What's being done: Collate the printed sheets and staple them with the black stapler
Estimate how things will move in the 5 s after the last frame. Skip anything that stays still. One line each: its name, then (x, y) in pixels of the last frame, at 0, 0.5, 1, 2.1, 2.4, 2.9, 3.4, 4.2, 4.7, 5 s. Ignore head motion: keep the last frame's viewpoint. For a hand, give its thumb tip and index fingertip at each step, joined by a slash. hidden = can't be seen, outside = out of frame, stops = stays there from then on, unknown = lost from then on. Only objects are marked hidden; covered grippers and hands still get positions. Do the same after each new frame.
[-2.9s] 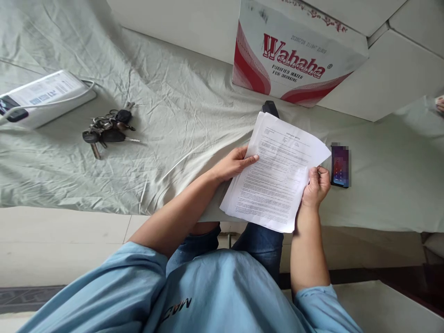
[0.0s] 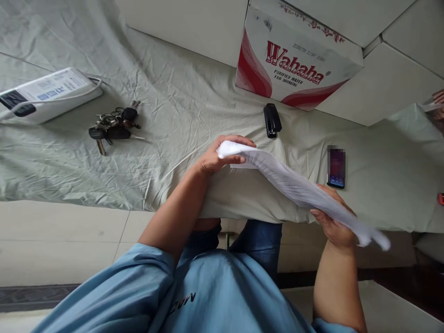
stack of printed sheets: (295, 188) (310, 170) (304, 178) (309, 179) (307, 168) (320, 162) (332, 159) (317, 160) (320, 162) (320, 167)
left hand: (250, 160)/(253, 149) (252, 160)/(248, 159) (256, 164)/(256, 162) (256, 167)/(255, 168) (268, 149)/(259, 154) (276, 138)/(260, 141) (285, 133)/(271, 141) (287, 137)/(268, 145) (288, 149)/(275, 155) (282, 149)/(277, 154)
right hand: (308, 211)/(319, 199) (318, 193)/(330, 184) (313, 187)/(320, 178) (312, 195)/(319, 186) (311, 198)/(314, 185) (312, 196)/(325, 185) (308, 191)/(333, 184) (304, 193)/(328, 186) stops

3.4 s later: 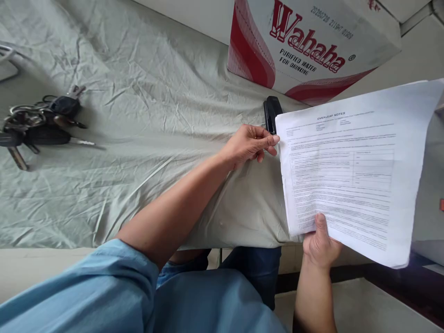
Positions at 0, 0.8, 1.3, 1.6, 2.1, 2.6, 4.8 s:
stack of printed sheets: (350, 174) (330, 174) (334, 177) (333, 182) (335, 177) (345, 175) (311, 207)
left hand: (292, 138)/(273, 146) (294, 143)/(269, 152) (293, 158)/(278, 164) (285, 157)/(279, 164) (289, 160)/(277, 166) (291, 162)/(276, 166) (292, 175)/(278, 174)
right hand: (315, 209)/(343, 199) (310, 211)/(337, 201) (309, 208)/(338, 200) (310, 213)/(337, 204) (309, 210)/(338, 202) (304, 208)/(336, 199) (356, 226)/(335, 200)

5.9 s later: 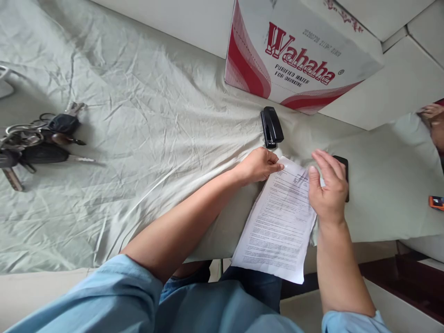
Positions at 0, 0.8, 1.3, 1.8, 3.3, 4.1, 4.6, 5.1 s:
stack of printed sheets: (277, 220) (281, 213) (299, 195) (307, 186) (299, 193) (302, 194) (303, 193) (305, 196)
left hand: (287, 169)/(272, 173) (294, 163)/(271, 166) (301, 153)/(277, 161) (297, 168)/(285, 180) (254, 152)/(265, 159) (254, 151)/(270, 133) (249, 148)/(277, 137) (256, 151)/(276, 145)
right hand: (311, 169)/(309, 153) (316, 168)/(324, 157) (327, 194)/(322, 197) (345, 190)/(336, 185) (314, 165)/(306, 168) (319, 166)/(314, 168) (318, 166)/(315, 170) (318, 169)/(314, 169)

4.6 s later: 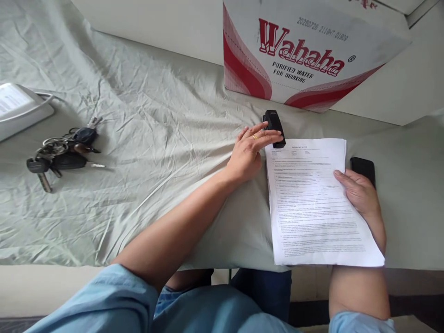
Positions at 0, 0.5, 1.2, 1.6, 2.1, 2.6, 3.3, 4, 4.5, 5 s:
stack of printed sheets: (316, 201) (317, 205) (311, 196) (303, 194) (299, 194) (300, 194) (300, 195) (299, 196) (296, 197) (296, 199)
left hand: (252, 152)/(281, 139) (259, 154)/(281, 148) (273, 131)/(265, 158) (286, 153)/(260, 159) (276, 136)/(269, 156) (277, 137)/(272, 155) (277, 135)/(269, 156) stops
right hand: (332, 170)/(329, 174) (332, 173)/(328, 173) (337, 171)/(334, 168) (332, 169)/(337, 162) (333, 167)/(334, 167) (336, 167)/(338, 168) (335, 167)/(337, 168) (343, 164)/(343, 168) (337, 164)/(337, 169) (339, 164)/(338, 170)

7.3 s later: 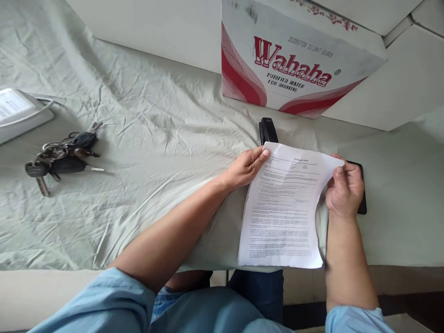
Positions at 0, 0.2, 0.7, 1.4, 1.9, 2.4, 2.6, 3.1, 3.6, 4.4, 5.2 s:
stack of printed sheets: (284, 203) (286, 203) (291, 192) (303, 215) (301, 219) (298, 216) (297, 216) (297, 214) (298, 223) (291, 194) (292, 190)
left hand: (278, 149)/(264, 165) (277, 147)/(265, 164) (285, 163)/(271, 172) (271, 159)/(266, 164) (257, 159)/(261, 154) (254, 157)/(267, 141) (253, 155)/(274, 143) (253, 158)/(276, 148) (256, 145)/(263, 146) (269, 143)/(266, 154) (266, 142)/(270, 156)
right hand: (336, 166)/(334, 168) (338, 168)/(332, 164) (342, 169)/(329, 176) (323, 171)/(317, 174) (315, 175)/(312, 177) (317, 171)/(314, 177) (317, 172)/(314, 176) (319, 170)/(315, 172) (320, 177)/(316, 177) (328, 169)/(331, 165) (332, 166)/(330, 162)

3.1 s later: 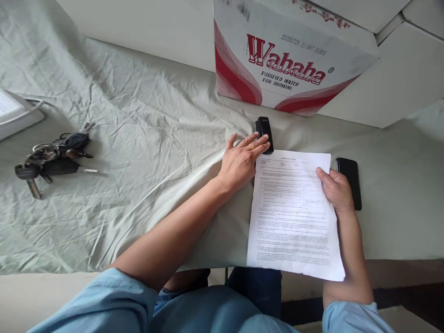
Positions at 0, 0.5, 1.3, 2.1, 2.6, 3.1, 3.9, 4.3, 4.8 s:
stack of printed sheets: (294, 212) (295, 221) (287, 192) (288, 188) (286, 187) (287, 190) (284, 193) stops
black stapler: (264, 135) (261, 122) stops
left hand: (249, 157)/(271, 146) (252, 144)/(259, 144) (263, 141)/(262, 153) (261, 141)/(266, 154) (265, 140)/(270, 154) (265, 141)/(267, 156) (268, 142)/(270, 159) stops
right hand: (314, 168)/(311, 170) (316, 175)/(312, 175) (323, 166)/(326, 163) (326, 163)/(325, 160) (326, 163)/(325, 161) (333, 164)/(332, 168) (323, 164)/(322, 162) (320, 164)/(318, 163) (320, 163)/(317, 165)

